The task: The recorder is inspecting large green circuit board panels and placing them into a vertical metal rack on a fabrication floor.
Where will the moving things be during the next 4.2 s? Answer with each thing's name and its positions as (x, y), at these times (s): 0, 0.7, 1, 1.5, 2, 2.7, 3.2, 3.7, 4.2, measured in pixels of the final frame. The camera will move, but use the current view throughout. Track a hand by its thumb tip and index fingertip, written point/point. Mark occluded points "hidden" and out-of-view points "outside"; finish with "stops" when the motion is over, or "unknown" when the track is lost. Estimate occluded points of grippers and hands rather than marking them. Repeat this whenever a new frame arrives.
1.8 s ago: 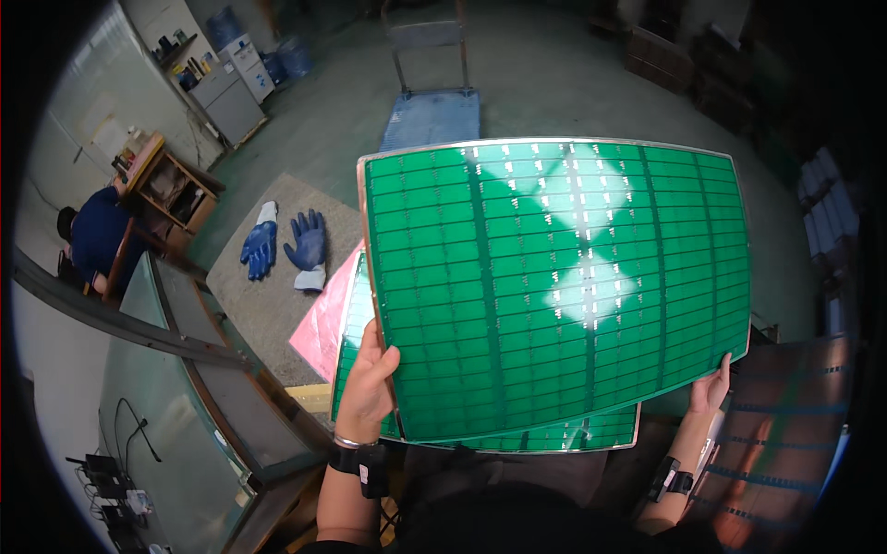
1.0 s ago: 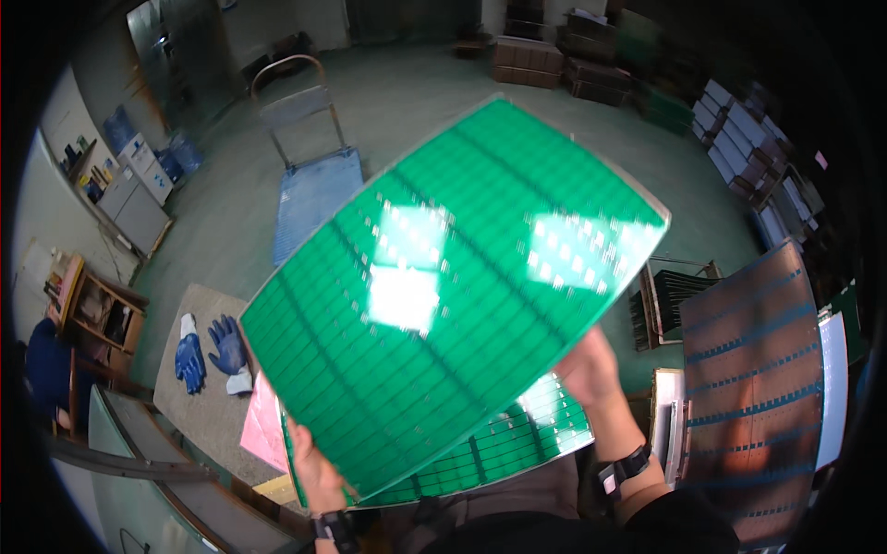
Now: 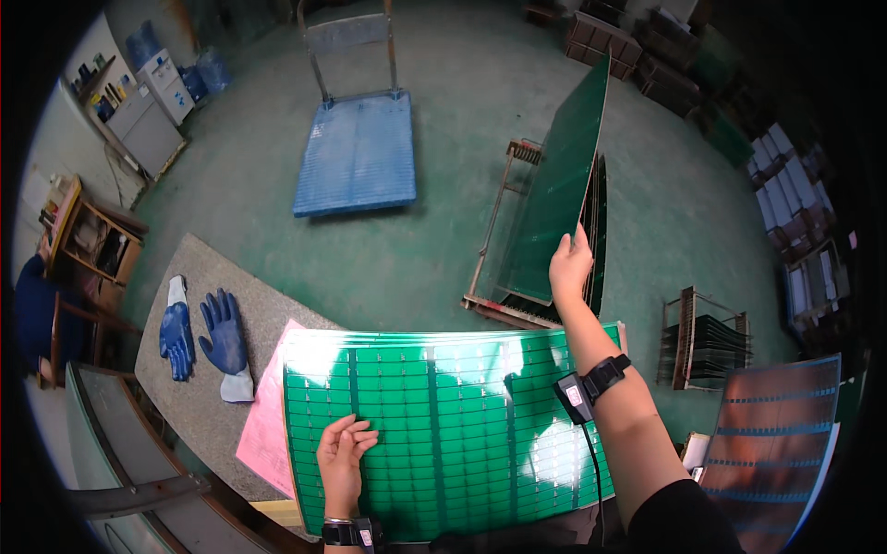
large green circuit board panel: (561, 187) (548, 206) (535, 222) (529, 233) (529, 233) hidden hidden hidden hidden
large green circuit board panel: (446, 436) (446, 436) (446, 436) (446, 436) (462, 429) (498, 421) (550, 482) (532, 438) (464, 331)
left hand: (345, 430)/(351, 418) (339, 433)/(346, 422) (340, 433)/(345, 420) (302, 432)/(310, 418) (280, 441)/(279, 435) (244, 443)/(257, 431) (224, 459)/(211, 439) (250, 467)/(245, 436) (418, 495)/(406, 438)
right hand: (567, 235)/(575, 216) (560, 219)/(566, 201) (526, 240)/(529, 224) (635, 326)/(631, 310) (623, 415)/(626, 399) (682, 392)/(673, 380) (742, 361)/(736, 339) (719, 387)/(697, 379) (644, 401)/(626, 366)

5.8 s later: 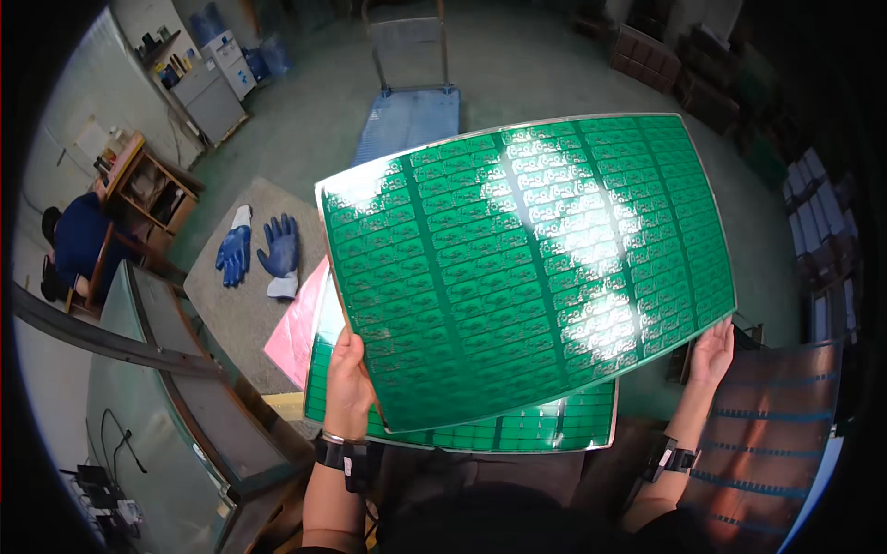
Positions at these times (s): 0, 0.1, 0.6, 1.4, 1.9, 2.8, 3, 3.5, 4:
large green circuit board panel: (538, 270) (525, 273) (513, 280) (514, 284) (516, 276) (577, 332) (587, 313) (593, 162) (570, 145)
left hand: (362, 336)/(371, 313) (336, 335)/(344, 313) (320, 339)/(325, 327) (292, 332)/(303, 321) (253, 318)/(264, 304) (339, 326)/(371, 299) (380, 327)/(386, 298) (471, 318)/(483, 300) (350, 331)/(357, 326)
right hand: (731, 326)/(727, 306) (732, 334)/(728, 314) (722, 336)/(718, 318) (719, 333)/(712, 313) (719, 309)/(715, 300) (742, 326)/(733, 300) (717, 335)/(698, 303) (653, 242)/(651, 222) (575, 186)/(586, 171)

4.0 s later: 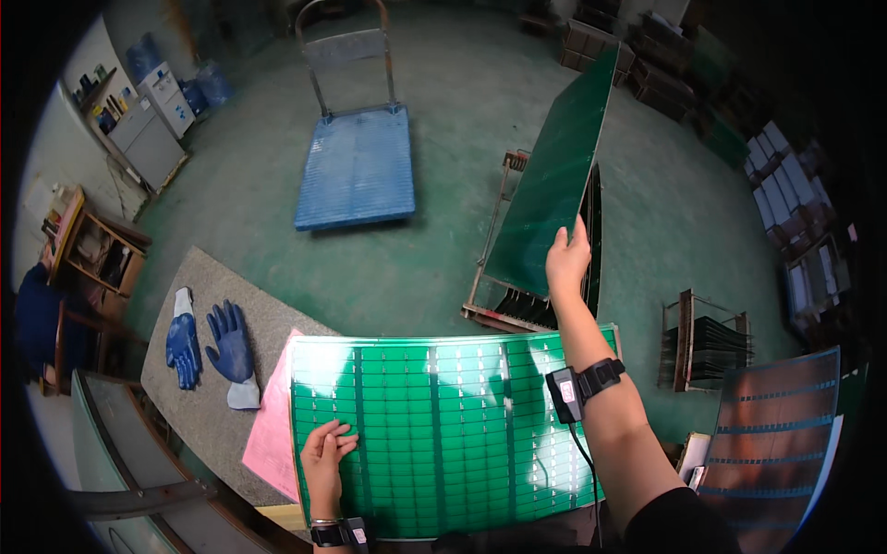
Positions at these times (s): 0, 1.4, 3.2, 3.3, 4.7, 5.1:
large green circuit board panel: (554, 180) (531, 213) hidden hidden hidden hidden
large green circuit board panel: (450, 436) (450, 436) (495, 420) (496, 421) (524, 379) (519, 329)
left hand: (330, 433)/(336, 423) (324, 437)/(331, 428) (274, 456)/(281, 447) (273, 456)/(281, 447) (302, 462)/(329, 412) (448, 481)/(437, 431)
right hand: (564, 229)/(576, 209) (539, 220)/(543, 204) (679, 395)/(667, 388) (688, 393)/(675, 386) (695, 385)/(677, 374) (677, 394)/(661, 364)

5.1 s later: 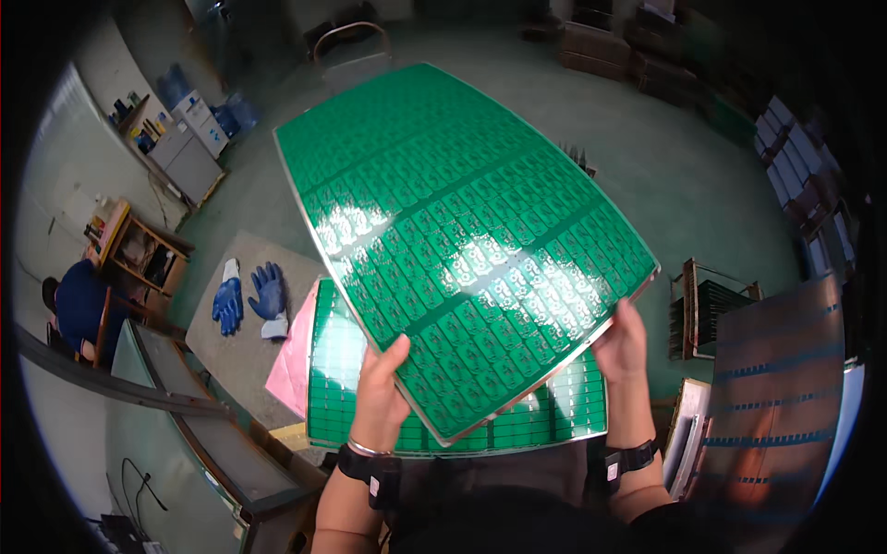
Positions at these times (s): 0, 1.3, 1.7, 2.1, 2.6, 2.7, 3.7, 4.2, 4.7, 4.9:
large green circuit board panel: (464, 235) (487, 260) (489, 193) (503, 270) (506, 287) (505, 288) (514, 308) (507, 297) (504, 238) (549, 357)
left hand: (405, 339)/(404, 309) (329, 337)/(362, 306) (391, 340)/(405, 314) (341, 352)/(350, 331) (302, 357)/(314, 345) (300, 357)/(312, 346) (264, 366)/(274, 360) (261, 371)/(275, 360) (238, 354)/(242, 340) (266, 324)/(273, 304)
right hand: (625, 298)/(609, 276) (632, 312)/(612, 284) (558, 331)/(553, 295) (714, 291)/(707, 275) (719, 312)/(709, 291) (718, 313)/(707, 292) (686, 339)/(677, 348) (677, 351)/(678, 369) (708, 273)/(704, 261) (726, 246)/(722, 235)

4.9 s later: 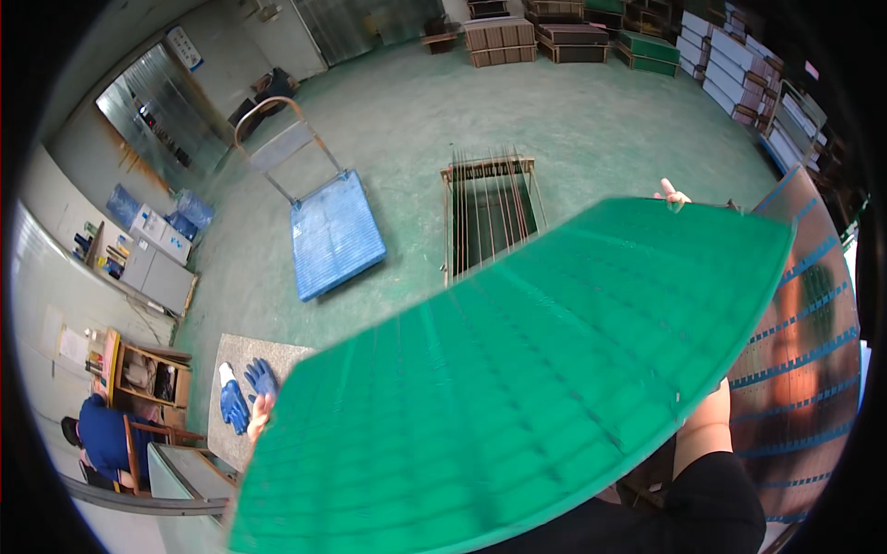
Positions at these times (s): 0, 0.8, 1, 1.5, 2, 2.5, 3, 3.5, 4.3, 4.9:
large green circuit board panel: (513, 381) (472, 335) (449, 317) (525, 148) (568, 127) (561, 145) (552, 181) (539, 187) (554, 184) (537, 205)
left hand: (264, 420)/(263, 401) (346, 412)/(334, 382) (352, 401)/(334, 370) (426, 361)/(431, 342) (390, 406)/(394, 401) (390, 407)/(390, 399) (385, 410)/(384, 403) stops
right hand: (673, 195)/(665, 185) (669, 264)/(640, 251) (631, 318)/(589, 292) (592, 244)/(591, 220) (612, 185)/(617, 166) (591, 218)/(594, 197) (568, 228)/(568, 207) (557, 221)/(556, 203) (571, 219)/(572, 201) (556, 248)/(557, 235)

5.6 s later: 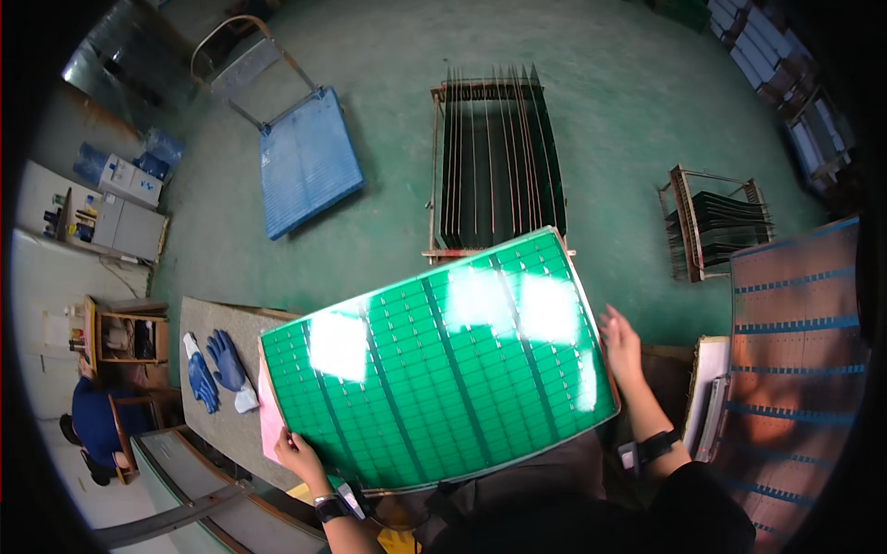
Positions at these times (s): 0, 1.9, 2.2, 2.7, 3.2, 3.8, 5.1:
large green circuit board panel: (446, 367) (474, 311) (481, 313) (476, 336) (535, 305) (505, 264) (495, 261)
left hand: (292, 435)/(281, 428) (278, 434)/(291, 424) (279, 433)/(285, 426) (252, 463)/(243, 456) (292, 451)/(295, 411) (310, 452)/(300, 405) (336, 475)/(310, 434)
right hand: (610, 317)/(608, 303) (689, 267)/(675, 262) (697, 269)/(685, 261) (741, 232)/(735, 211) (730, 262)/(716, 235) (713, 278)/(696, 257) (691, 292)/(674, 270)

